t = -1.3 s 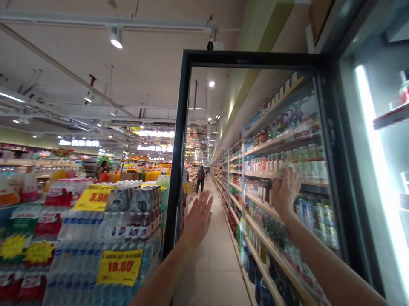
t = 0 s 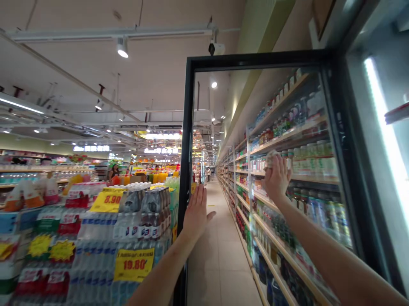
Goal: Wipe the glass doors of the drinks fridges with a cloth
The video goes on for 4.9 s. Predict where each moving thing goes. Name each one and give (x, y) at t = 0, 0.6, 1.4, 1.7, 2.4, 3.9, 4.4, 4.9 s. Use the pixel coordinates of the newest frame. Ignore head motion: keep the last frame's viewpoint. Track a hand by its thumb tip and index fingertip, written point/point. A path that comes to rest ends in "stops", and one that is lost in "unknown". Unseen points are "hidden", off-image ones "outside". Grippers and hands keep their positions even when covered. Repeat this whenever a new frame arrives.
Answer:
crumpled beige cloth: (273, 160) (223, 182) (237, 180) (285, 180) (252, 187) (270, 160) (249, 166) (239, 167)
glass fridge door: (265, 200) (259, 201) (257, 199) (258, 199) (256, 199) (259, 199) (262, 198) (266, 187)
left hand: (213, 209)/(205, 188) (215, 208)/(206, 188) (215, 208)/(207, 187) (214, 208)/(209, 189) (215, 207)/(209, 188) (211, 211)/(207, 192) (223, 200)/(222, 182) (245, 174)/(241, 158)
right hand: (261, 172)/(265, 158) (232, 193)/(222, 183) (241, 195)/(232, 183) (275, 191)/(276, 178) (265, 194)/(257, 183) (265, 174)/(259, 163) (252, 174)/(251, 159) (259, 178)/(263, 161)

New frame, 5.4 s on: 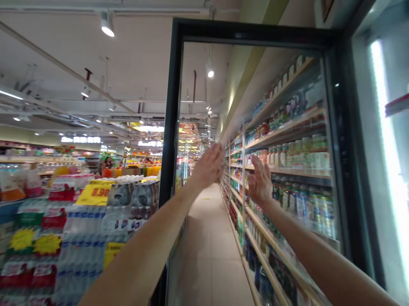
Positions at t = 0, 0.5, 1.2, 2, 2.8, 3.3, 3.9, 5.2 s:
crumpled beige cloth: (219, 156) (191, 130) (217, 172) (214, 185) (195, 169) (200, 163) (247, 140) (243, 168)
glass fridge door: (254, 185) (253, 184) (255, 189) (252, 188) (253, 190) (247, 187) (246, 182) (242, 185)
left hand: (223, 164)/(224, 148) (210, 149)/(207, 133) (214, 184)/(222, 168) (210, 199)/(219, 183) (200, 179)/(195, 156) (183, 164)/(186, 155) (204, 176)/(201, 159) (201, 177)/(200, 161)
right hand: (251, 175)/(253, 158) (252, 175)/(254, 158) (250, 175)/(251, 159) (250, 174)/(248, 159) (194, 178)/(192, 164) (207, 176)/(202, 167) (251, 152)/(247, 141) (260, 177)/(251, 166)

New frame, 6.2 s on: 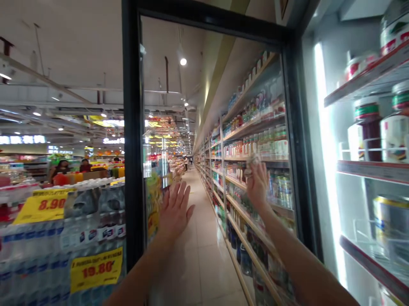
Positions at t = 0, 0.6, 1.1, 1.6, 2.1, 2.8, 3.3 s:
crumpled beige cloth: (253, 164) (232, 176) (212, 202) (239, 200) (261, 195) (216, 225) (239, 194)
glass fridge door: (219, 174) (218, 174) (219, 173) (219, 171) (220, 172) (223, 174) (228, 172)
left hand: (192, 204)/(190, 187) (191, 204)/(191, 188) (194, 214)/(196, 199) (194, 213)/(197, 199) (194, 214)/(197, 199) stops
right hand: (248, 180)/(246, 166) (235, 195)/(232, 182) (228, 207)/(219, 196) (243, 210)/(236, 198) (249, 212)/(247, 198) (233, 228)/(220, 221) (242, 206)/(235, 196)

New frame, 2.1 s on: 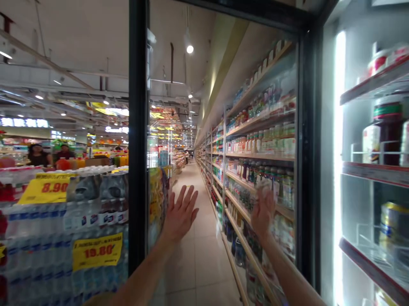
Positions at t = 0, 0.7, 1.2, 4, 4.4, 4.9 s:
crumpled beige cloth: (263, 191) (215, 218) (241, 189) hidden (325, 124) (333, 150)
glass fridge door: (224, 166) (227, 168) (232, 166) outside stops
right hand: (249, 207)/(249, 194) (232, 222)/(220, 214) (242, 201)/(237, 191) unknown

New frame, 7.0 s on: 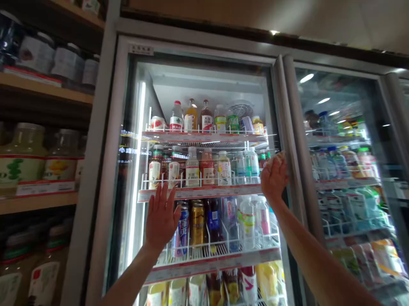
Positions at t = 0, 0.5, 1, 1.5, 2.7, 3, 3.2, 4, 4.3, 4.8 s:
crumpled beige cloth: (279, 160) (242, 164) (202, 184) (240, 160) (223, 164) (145, 148) (196, 159) (185, 137) (166, 128) (156, 140)
right hand: (261, 169)/(268, 156) (239, 183)/(241, 166) (217, 195)/(208, 181) (232, 178)/(231, 161) (239, 177)/(239, 165) (237, 180)/(237, 164) (240, 181)/(239, 163) (246, 179)/(245, 164) stops

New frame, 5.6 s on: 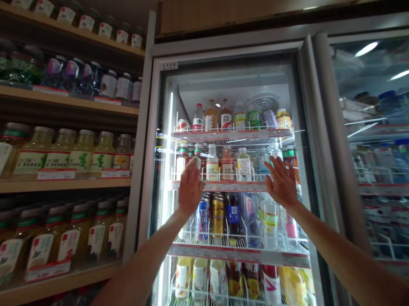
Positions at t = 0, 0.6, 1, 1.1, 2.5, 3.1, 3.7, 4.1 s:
crumpled beige cloth: (195, 164) (205, 167) (208, 168) (181, 159) (263, 155) (262, 138) (293, 143) (283, 162)
left hand: (200, 182)/(199, 167) (209, 183)/(212, 168) (209, 184)/(212, 170) (199, 176)/(195, 161) (256, 170)/(266, 159) (228, 176)/(217, 156) (223, 178)/(214, 160) (218, 196)/(213, 178)
right hand: (266, 175)/(264, 162) (268, 175)/(264, 162) (268, 175)/(265, 162) (268, 175)/(265, 161) (277, 174)/(277, 158) (247, 151)/(250, 137) (279, 155)/(281, 140) (274, 180)/(273, 163)

